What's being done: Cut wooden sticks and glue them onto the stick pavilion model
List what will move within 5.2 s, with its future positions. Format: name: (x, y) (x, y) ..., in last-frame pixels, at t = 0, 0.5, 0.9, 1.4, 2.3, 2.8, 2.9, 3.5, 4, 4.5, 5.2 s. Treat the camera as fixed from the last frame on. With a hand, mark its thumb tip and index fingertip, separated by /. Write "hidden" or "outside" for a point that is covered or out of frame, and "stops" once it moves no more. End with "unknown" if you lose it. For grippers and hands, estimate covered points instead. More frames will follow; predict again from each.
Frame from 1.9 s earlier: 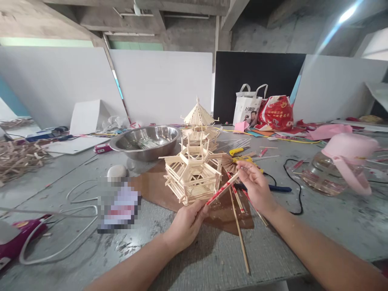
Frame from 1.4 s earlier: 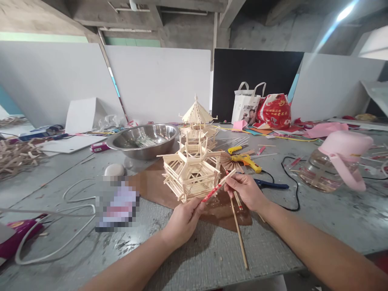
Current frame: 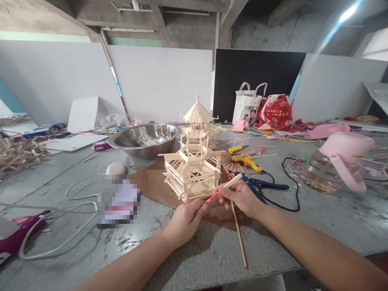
red and clear chopstick wrapper: (215, 196) (215, 198) (214, 196) (223, 191) (226, 194) (236, 230) (247, 245) hidden hidden hidden hidden
wooden chopstick: (224, 188) (228, 188) (225, 187) (236, 180) (268, 164) (259, 160) (253, 162) (239, 169) (234, 183) (219, 185) (204, 193)
wooden chopstick: (225, 189) (229, 189) (226, 188) (237, 181) (269, 166) (260, 161) (255, 164) (239, 171) (235, 184) (221, 185) (214, 195)
left hand: (206, 207)/(206, 216) (208, 207)/(206, 218) (206, 204)/(205, 214) (206, 205)/(203, 215) (206, 216)/(200, 227) (218, 245)/(216, 253) (224, 258)/(226, 260) outside/(245, 273) (211, 216)/(217, 208) (215, 214)/(216, 218) (215, 206)/(217, 210)
right hand: (219, 191)/(214, 195) (222, 191)/(213, 194) (245, 169)/(232, 176) (256, 160)/(248, 165) (291, 149)/(282, 152) (280, 147)/(271, 151) (272, 148)/(265, 153) (254, 156)/(249, 159) (246, 165)/(239, 169) (223, 190)/(214, 190) (212, 197)/(213, 201)

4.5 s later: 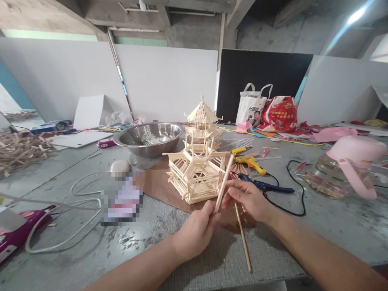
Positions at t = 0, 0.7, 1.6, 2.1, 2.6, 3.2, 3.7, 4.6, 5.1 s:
wooden chopstick: (223, 185) (208, 193) (210, 206) (210, 204) (210, 203) (209, 202) (208, 204) (207, 207) (206, 208)
wooden chopstick: (225, 186) (218, 196) (215, 200) (214, 200) (213, 200) (212, 202) (211, 204) (210, 206) (209, 208)
left hand: (218, 215)/(219, 219) (219, 206)/(220, 211) (220, 215)/(217, 197) (219, 217)/(219, 201) (221, 215)/(222, 206) (223, 217)/(221, 208) (221, 216)/(222, 218) (218, 221)/(220, 228) (218, 225)/(219, 228)
right hand: (228, 191)/(219, 191) (216, 197)/(217, 201) (212, 197)/(213, 204) (211, 197)/(211, 205) (211, 198)/(212, 204) (210, 201)/(213, 203) (213, 198)/(216, 206) stops

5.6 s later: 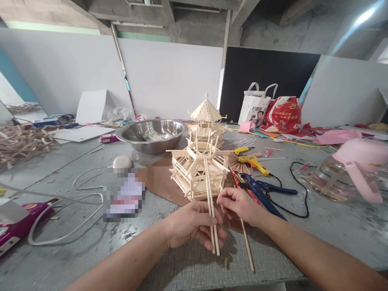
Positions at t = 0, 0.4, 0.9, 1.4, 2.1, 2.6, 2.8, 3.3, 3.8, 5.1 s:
wooden chopstick: (209, 206) (208, 202) (206, 198) (206, 198) (206, 198) (207, 198) (207, 198) (207, 198) (208, 199) (208, 201)
wooden chopstick: (212, 206) (211, 202) (209, 198) (209, 199) (209, 199) (210, 199) (210, 199) (210, 199) (211, 200) (210, 202)
left hand: (220, 223)/(222, 224) (220, 218)/(220, 221) (217, 210)/(222, 215) (217, 212)/(222, 216) (217, 210)/(222, 216) (217, 210)/(222, 215) (217, 211)/(223, 215) (217, 208)/(222, 214) (219, 210)/(221, 220) (218, 210)/(222, 221)
right hand: (217, 200)/(221, 206) (217, 201)/(220, 207) (218, 201)/(220, 207) (217, 200)/(220, 207) (217, 201)/(220, 207) (217, 200)/(220, 206) (217, 200)/(220, 206) (216, 213)/(209, 197) (216, 220)/(205, 196) (216, 221)/(204, 198)

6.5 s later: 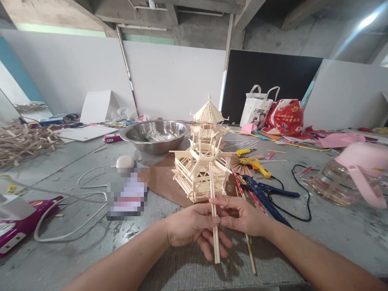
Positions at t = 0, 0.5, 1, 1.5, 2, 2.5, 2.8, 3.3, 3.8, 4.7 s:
wooden chopstick: (213, 212) (214, 213) (213, 210) (211, 205) (210, 203) (209, 201) stops
wooden chopstick: (215, 213) (216, 213) (216, 210) (214, 205) (213, 203) stops
left hand: (223, 220)/(229, 223) (226, 224)/(229, 227) (224, 221)/(226, 226) (224, 217)/(226, 224) (223, 215)/(224, 225) (219, 212)/(223, 217) (220, 213)/(223, 217) (220, 206)/(222, 217) stops
right hand: (221, 224)/(208, 204) (220, 226)/(207, 203) (219, 223)/(207, 200) (220, 221)/(207, 200) (221, 225)/(207, 198) stops

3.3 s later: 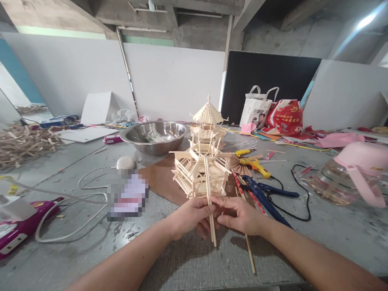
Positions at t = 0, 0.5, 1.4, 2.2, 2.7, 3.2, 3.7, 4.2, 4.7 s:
wooden chopstick: (209, 200) (208, 199) (208, 199) (206, 196) (202, 185) (191, 179) (220, 187) stops
wooden chopstick: (211, 202) (210, 201) (210, 202) (209, 196) (207, 190) (195, 178) (227, 189) (229, 189) (225, 192)
left hand: (219, 206)/(222, 217) (220, 209)/(221, 218) (220, 208)/(223, 216) (218, 205)/(220, 212) (212, 198)/(214, 206) (200, 186)/(201, 193) (216, 203)/(217, 212) (215, 200)/(214, 209) (214, 200)/(208, 209)
right hand: (218, 222)/(206, 197) (218, 224)/(207, 196) (218, 225)/(206, 196) (219, 226)/(207, 196) (219, 225)/(208, 195) (219, 218)/(208, 198) (227, 195)/(220, 193) (239, 185)/(234, 183) (251, 189)/(250, 174)

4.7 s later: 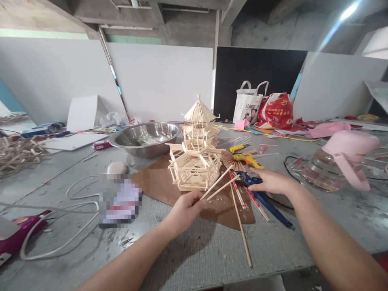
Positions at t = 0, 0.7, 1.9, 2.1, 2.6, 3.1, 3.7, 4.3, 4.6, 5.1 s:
wooden chopstick: (212, 187) (191, 184) (181, 190) (177, 187) (178, 192) (185, 189) (185, 189) (163, 172) hidden hidden
wooden chopstick: (219, 190) (198, 178) (210, 214) (214, 216) (210, 209) (206, 205) stops
left hand: (208, 200)/(203, 208) (195, 186)/(192, 198) (186, 180)/(188, 173) (184, 177)/(187, 177) (185, 177)/(188, 174) (190, 177)/(192, 175) (191, 177)/(191, 179) (167, 178)/(171, 178) (163, 173)/(167, 167) (165, 171)/(167, 176)
right hand: (246, 184)/(244, 170) (227, 189)/(221, 186) (208, 203)/(215, 206) (211, 209)/(217, 209) (221, 203)/(213, 200) (215, 202)/(209, 196) (215, 203)/(208, 195) (217, 201)/(208, 195) (218, 201)/(208, 195) (217, 201)/(209, 198)

